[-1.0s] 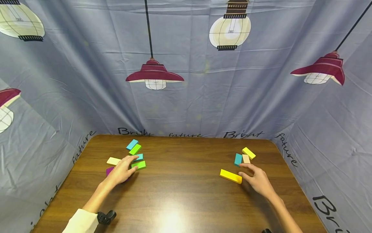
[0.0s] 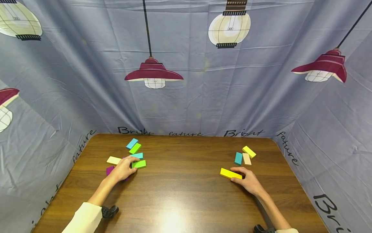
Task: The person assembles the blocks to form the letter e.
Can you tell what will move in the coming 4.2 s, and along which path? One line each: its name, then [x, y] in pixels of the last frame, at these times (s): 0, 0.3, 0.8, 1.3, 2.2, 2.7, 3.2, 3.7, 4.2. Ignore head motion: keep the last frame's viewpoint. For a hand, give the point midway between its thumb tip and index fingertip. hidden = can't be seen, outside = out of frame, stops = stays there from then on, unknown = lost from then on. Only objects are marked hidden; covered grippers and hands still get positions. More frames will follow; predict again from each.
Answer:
green rectangular block: [139, 164] [142, 164] [158, 162] [172, 167] [182, 168] stops
long yellow block: [231, 175] [231, 174] [231, 174] [231, 174] [231, 175] [230, 175] [221, 172] [209, 170] [202, 169]
left hand: [141, 165] [144, 165] [160, 164] [174, 168] [184, 169] stops
right hand: [235, 175] [234, 175] [234, 175] [234, 175] [234, 176] [233, 176] [224, 172] [212, 170] [204, 169]

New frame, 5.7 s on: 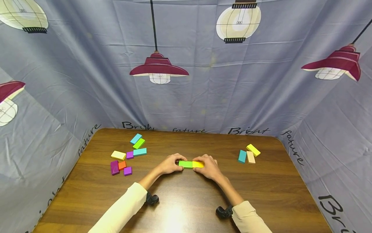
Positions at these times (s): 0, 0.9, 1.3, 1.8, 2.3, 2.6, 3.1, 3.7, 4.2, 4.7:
left hand: [189, 166] [189, 166] [189, 166] [189, 171] [192, 175] stops
right hand: [196, 166] [195, 166] [195, 166] [195, 166] [195, 165] [203, 160] [238, 156] [248, 157] [245, 158] [239, 157]

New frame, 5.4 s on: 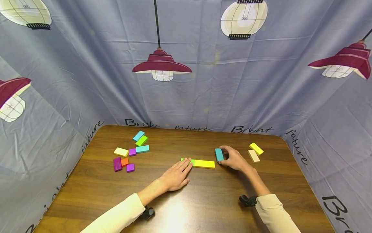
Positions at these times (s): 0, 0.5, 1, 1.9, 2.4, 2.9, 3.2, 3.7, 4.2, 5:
cream wooden block: [254, 155] [254, 155] [254, 155] [254, 155] [254, 155] [254, 155] [254, 155] [254, 155] [244, 150] [212, 143]
right hand: [223, 155] [219, 156] [219, 155] [217, 157] [217, 157] [237, 153] [256, 155] [260, 160] [250, 153] [219, 145]

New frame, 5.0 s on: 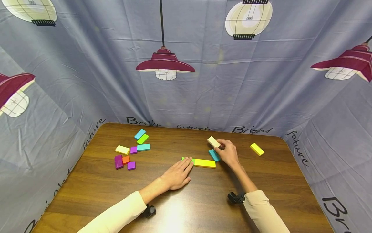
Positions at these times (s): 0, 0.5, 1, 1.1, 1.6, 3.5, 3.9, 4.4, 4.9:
cream wooden block: [214, 142] [209, 144] [207, 144] stops
right hand: [220, 145] [214, 146] [212, 146] [212, 146] [211, 147] [215, 146] [239, 145] [264, 152] [265, 154]

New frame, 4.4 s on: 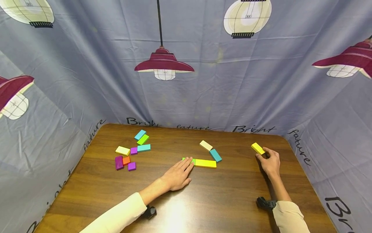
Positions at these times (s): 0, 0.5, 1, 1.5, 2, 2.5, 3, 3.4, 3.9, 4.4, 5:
short yellow block: [258, 149] [258, 149] [252, 147] [233, 137] [214, 132] [201, 135] [195, 137] [194, 139] stops
right hand: [265, 152] [267, 153] [260, 150] [242, 139] [223, 134] [209, 136] [203, 138] [202, 139] stops

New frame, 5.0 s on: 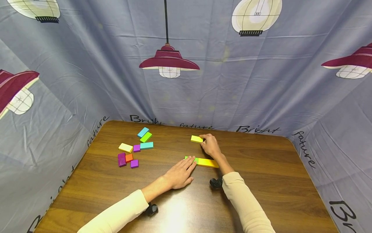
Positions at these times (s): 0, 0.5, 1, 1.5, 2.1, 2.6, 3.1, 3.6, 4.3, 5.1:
right hand: [204, 140] [204, 140] [204, 140] [204, 140] [204, 140] [213, 139] [217, 146] [217, 154] [217, 157] [217, 157]

